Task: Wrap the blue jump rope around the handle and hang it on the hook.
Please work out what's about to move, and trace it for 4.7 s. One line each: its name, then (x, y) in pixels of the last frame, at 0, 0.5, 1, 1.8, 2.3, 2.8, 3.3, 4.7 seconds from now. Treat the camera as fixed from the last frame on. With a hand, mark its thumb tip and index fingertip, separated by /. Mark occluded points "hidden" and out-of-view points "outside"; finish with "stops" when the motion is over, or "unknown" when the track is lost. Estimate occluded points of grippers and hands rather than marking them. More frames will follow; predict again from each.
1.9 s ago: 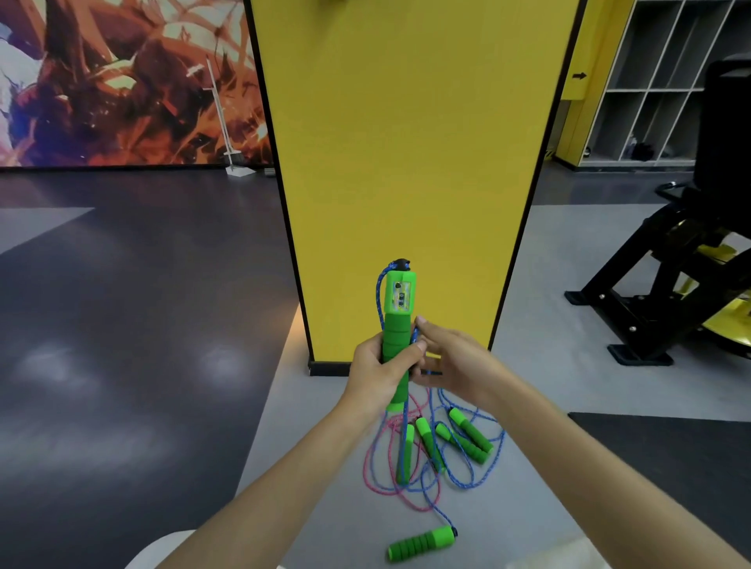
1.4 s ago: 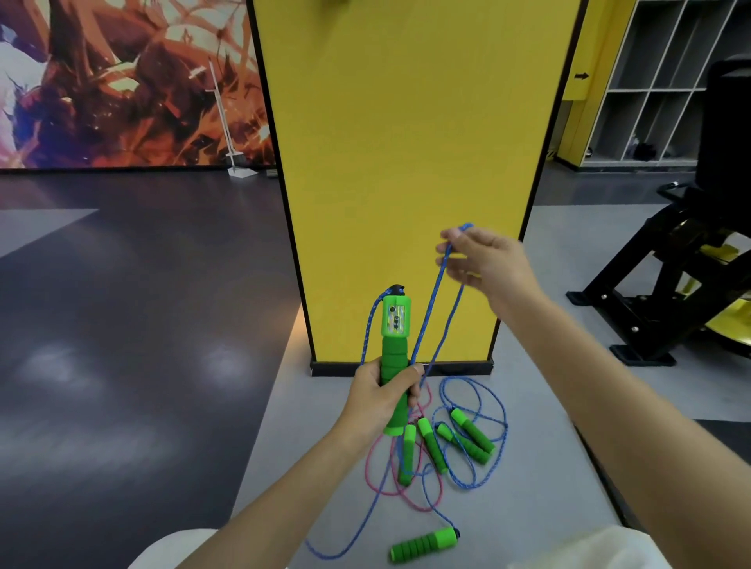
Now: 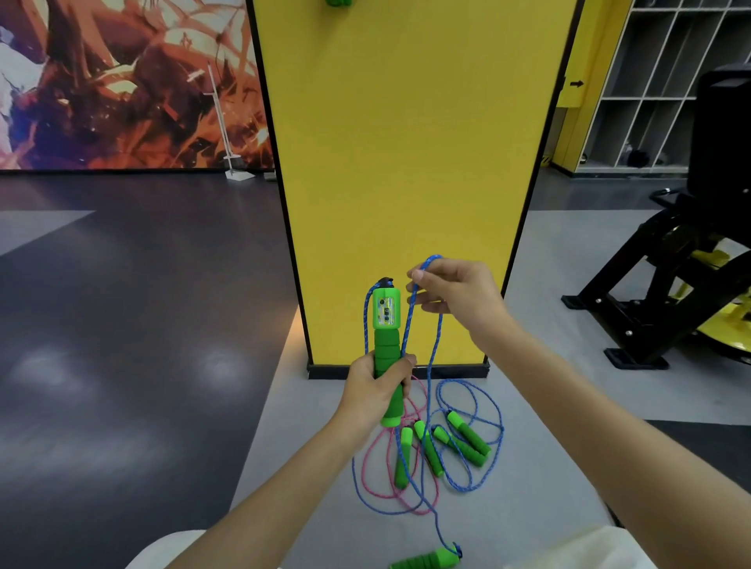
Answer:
left hand: (411, 359)/(409, 371) (418, 368)/(413, 386) (422, 350)/(419, 363) (414, 352)/(412, 369) (416, 363)/(413, 386) (425, 362)/(423, 373) (424, 361)/(423, 375) (415, 367)/(410, 385)
right hand: (413, 273)/(409, 279) (475, 143)/(465, 148) (416, 285)/(408, 280) (415, 270)/(414, 275) (477, 156)/(469, 163) (422, 320)/(414, 302) (414, 317)/(414, 329) (404, 349)/(387, 362)

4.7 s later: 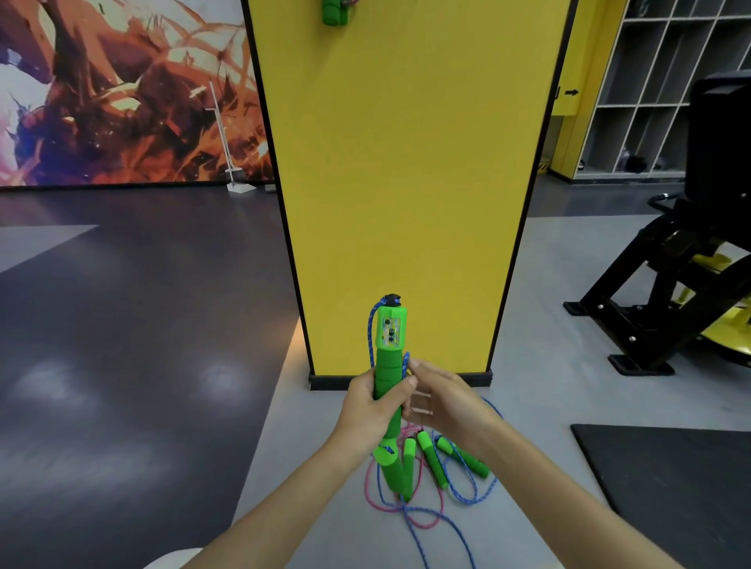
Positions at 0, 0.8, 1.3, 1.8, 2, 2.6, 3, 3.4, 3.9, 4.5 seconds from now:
blue jump rope with green handles: (390, 363) (385, 358) (401, 386) (406, 382) (407, 375) (402, 369) (399, 361) (395, 361) (400, 375) (415, 401)
left hand: (415, 378)/(410, 397) (410, 369)/(410, 387) (407, 389)/(412, 379) (420, 398)/(425, 400) (432, 415)/(428, 409) (411, 438)/(408, 431) (419, 432)/(412, 424) (400, 423)/(400, 417) (384, 432)/(381, 422) (370, 450)/(374, 435)
right hand: (403, 361)/(387, 373) (392, 441)/(383, 422) (416, 361)/(409, 351) (400, 339)/(400, 326) (402, 334)/(406, 320) (473, 286)/(447, 320) (433, 317)/(417, 336) (427, 359)/(435, 379) (422, 368)/(450, 372) (417, 357)/(442, 358)

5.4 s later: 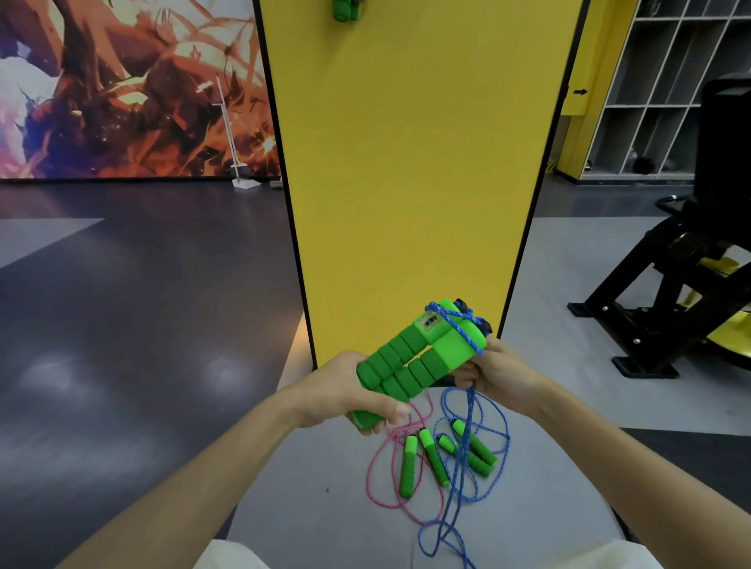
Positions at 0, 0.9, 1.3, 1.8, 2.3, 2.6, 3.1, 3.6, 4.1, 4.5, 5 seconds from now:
blue jump rope with green handles: (420, 355) (415, 340) (414, 361) (435, 387) (434, 373) (435, 355) (405, 319) (403, 329) (409, 342) (415, 366) (430, 400)
left hand: (407, 416)/(402, 404) (411, 372)/(389, 368) (397, 383)/(363, 369) (409, 410)/(392, 373) (416, 410)/(395, 368) (422, 396)/(415, 375) (408, 356)/(398, 362) (403, 363)/(387, 364) (401, 370)/(374, 352) (396, 396)/(370, 356) (401, 424)/(390, 373)
right hand: (451, 352)/(466, 360) (462, 345)/(469, 373) (446, 353)/(477, 359) (435, 332)/(463, 345) (435, 335)/(442, 364) (446, 340)/(456, 353) (436, 315)/(434, 335) (440, 332)/(449, 363) (433, 351)/(460, 359) (437, 344)/(449, 336) (429, 349)/(446, 361)

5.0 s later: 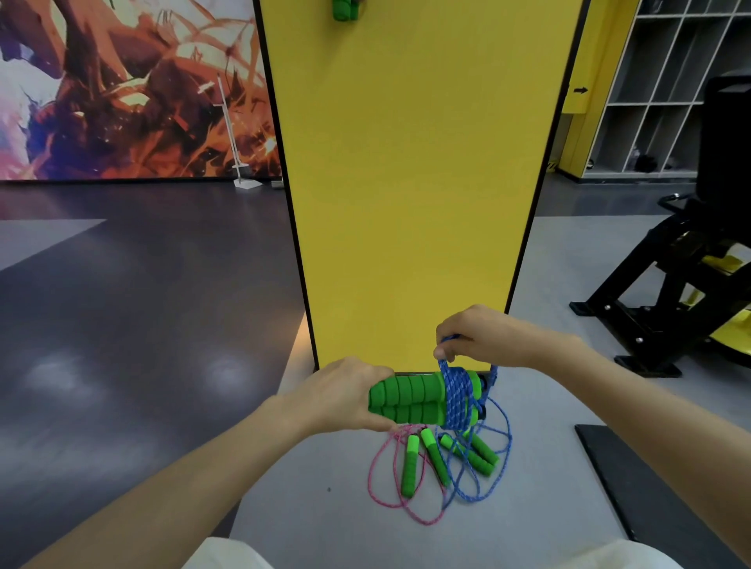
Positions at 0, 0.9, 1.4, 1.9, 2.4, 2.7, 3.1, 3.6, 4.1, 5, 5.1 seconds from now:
blue jump rope with green handles: (431, 399) (421, 343) (419, 334) (412, 327) (417, 358) (430, 375) (441, 388) (444, 390) (431, 331) (416, 299) (416, 299)
left hand: (402, 422)/(391, 372) (412, 388)/(402, 380) (415, 370)/(404, 368) (410, 364)/(389, 359) (408, 390)/(383, 370) (416, 408)/(390, 351) (416, 420)/(402, 364) (423, 427)/(413, 396) (418, 370)/(412, 364) (420, 329)/(400, 333) (423, 328)/(403, 333)
right hand: (429, 348)/(446, 360) (439, 361)/(455, 369) (445, 342)/(441, 363) (453, 337)/(454, 364) (436, 332)/(459, 341) (426, 324)/(451, 337) (429, 333)/(448, 346) (437, 355)/(438, 362) (438, 347)/(451, 358) (437, 322)/(444, 351) (439, 319)/(446, 348)

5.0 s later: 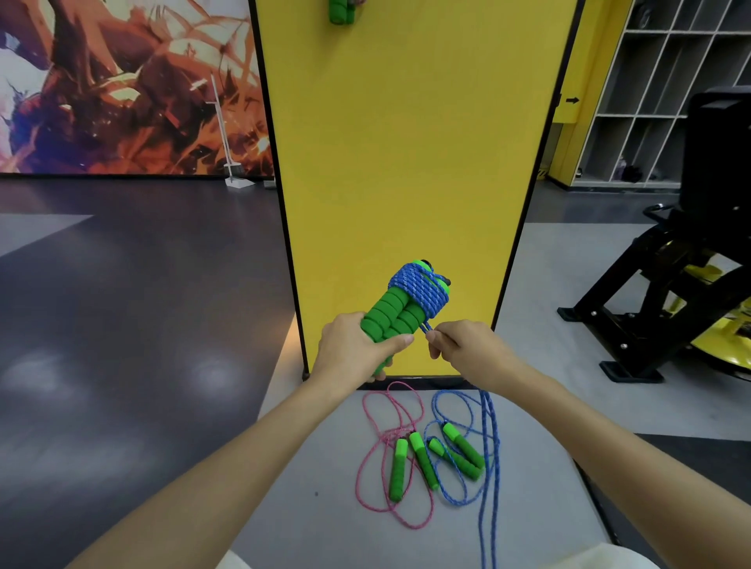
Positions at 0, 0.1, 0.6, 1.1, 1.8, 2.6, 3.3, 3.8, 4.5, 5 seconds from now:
blue jump rope with green handles: (407, 304) (407, 304) (409, 337) (435, 379) (435, 325) (408, 320) (401, 351) (433, 387) (433, 316) (406, 310)
left hand: (411, 334)/(391, 338) (413, 333)/(393, 338) (406, 371)/(377, 356) (416, 401)/(399, 351) (424, 374)/(418, 362) (408, 353)/(390, 351) (392, 379)/(363, 357) (417, 412)/(401, 365) (431, 364)/(421, 356) (411, 340)/(405, 346)
right hand: (428, 327)/(434, 356) (430, 324)/(437, 353) (423, 339)/(445, 348) (423, 338)/(446, 350) (439, 346)/(462, 344) (430, 340)/(439, 370) (421, 352)/(443, 359) (412, 343)/(432, 353) (439, 340)/(460, 345) (429, 328)/(436, 353)

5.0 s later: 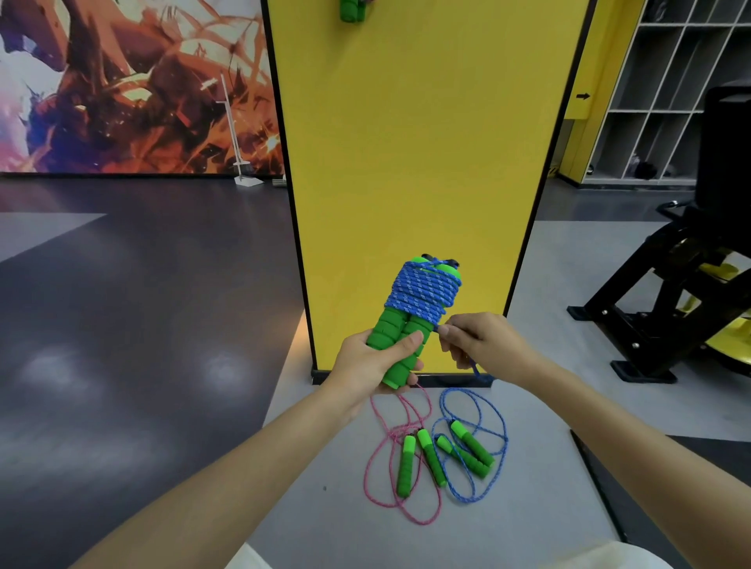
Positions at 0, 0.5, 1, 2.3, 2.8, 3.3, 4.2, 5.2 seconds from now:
blue jump rope with green handles: (417, 305) (404, 298) (375, 288) (368, 271) (391, 270) (384, 265) (408, 292) (418, 289)
left hand: (422, 335)/(416, 341) (412, 323)/(403, 332) (378, 294)/(401, 309) (412, 297)/(399, 282) (429, 312)/(405, 292) (426, 306)/(416, 296) (433, 326)/(433, 325) (428, 328)/(421, 310)
right hand: (439, 324)/(447, 349) (423, 313)/(434, 331) (384, 356)/(404, 336) (426, 316)/(421, 329) (432, 318)/(423, 330) (427, 319)/(423, 323) (435, 316)/(441, 324) (431, 322)/(424, 304)

